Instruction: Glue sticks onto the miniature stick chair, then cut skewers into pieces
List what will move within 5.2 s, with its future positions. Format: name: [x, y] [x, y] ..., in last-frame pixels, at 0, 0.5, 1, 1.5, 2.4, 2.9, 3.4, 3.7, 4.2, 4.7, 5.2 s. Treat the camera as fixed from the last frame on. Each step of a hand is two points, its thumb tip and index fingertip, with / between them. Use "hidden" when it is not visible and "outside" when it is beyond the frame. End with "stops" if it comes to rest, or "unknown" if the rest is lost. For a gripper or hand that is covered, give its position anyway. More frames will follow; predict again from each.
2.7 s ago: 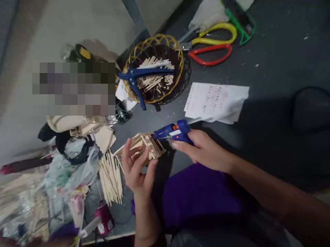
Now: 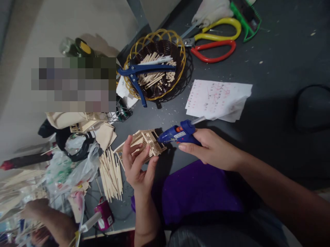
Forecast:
blue hot glue gun: [182, 132] [183, 135] [184, 137] stops
right hand: [179, 144]/[182, 149] [181, 147]/[188, 153] [182, 149]/[186, 153] [184, 151]/[187, 154] [184, 150]/[185, 153] [185, 152]/[183, 153] [185, 152]/[185, 155] [184, 152]/[187, 154] [185, 154]/[186, 154] [185, 154]/[187, 156] [185, 151]/[186, 153]

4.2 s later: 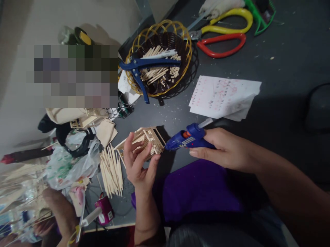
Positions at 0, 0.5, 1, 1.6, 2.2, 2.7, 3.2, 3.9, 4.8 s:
blue hot glue gun: [190, 137] [189, 138] [189, 136] [204, 118] [201, 124] [183, 132] [174, 137] [176, 136] [176, 137]
left hand: [158, 153]/[152, 145] [159, 153]/[153, 144] [159, 153]/[152, 145] [157, 154]/[153, 146] [156, 161]/[150, 152] [154, 164]/[150, 155] [154, 166]/[151, 154] stops
right hand: [190, 152]/[189, 152] [189, 153]/[191, 154] [188, 150]/[189, 151] [198, 134]/[194, 136] [190, 143]/[188, 140] [177, 147]/[178, 141] [166, 152]/[175, 144] [169, 150]/[176, 143] [170, 149]/[176, 144]

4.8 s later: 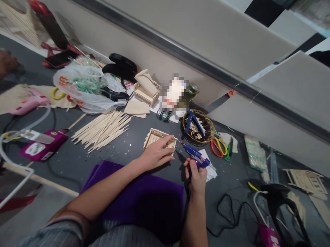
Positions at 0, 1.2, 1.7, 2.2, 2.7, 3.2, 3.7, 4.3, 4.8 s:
blue hot glue gun: [197, 157] [197, 157] [194, 156] [193, 155] [190, 154] [191, 154] stops
left hand: [173, 157]/[174, 152] [173, 156]/[176, 150] [173, 155]/[178, 148] [173, 153]/[180, 148] stops
right hand: [191, 159]/[187, 160] [193, 158]/[187, 163] [191, 156]/[186, 163] [193, 155]/[187, 159] [191, 155]/[186, 153] stops

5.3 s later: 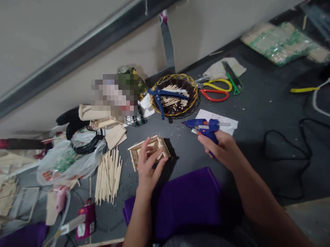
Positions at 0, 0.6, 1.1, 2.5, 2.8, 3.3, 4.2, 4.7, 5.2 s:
blue hot glue gun: [205, 126] [238, 124] [214, 121] hidden [218, 122] stops
left hand: [164, 158]/[163, 149] [164, 160]/[161, 152] [163, 161]/[160, 154] [163, 165]/[161, 157] stops
right hand: [199, 136]/[198, 137] [234, 136]/[238, 133] [220, 128]/[223, 124] [157, 133]/[160, 130] [157, 136]/[159, 134] [157, 137]/[160, 138] [157, 140]/[159, 140] [158, 142]/[156, 141] [168, 150]/[159, 150]

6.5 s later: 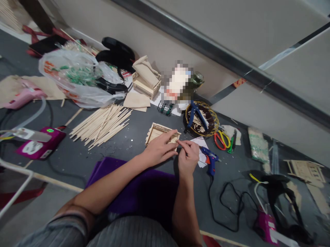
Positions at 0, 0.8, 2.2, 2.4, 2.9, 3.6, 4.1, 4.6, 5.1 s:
left hand: [176, 152]/[177, 147] [176, 152]/[179, 145] [176, 149]/[183, 143] stops
right hand: [185, 147]/[177, 141] [191, 145]/[188, 138] [183, 150]/[178, 148] stops

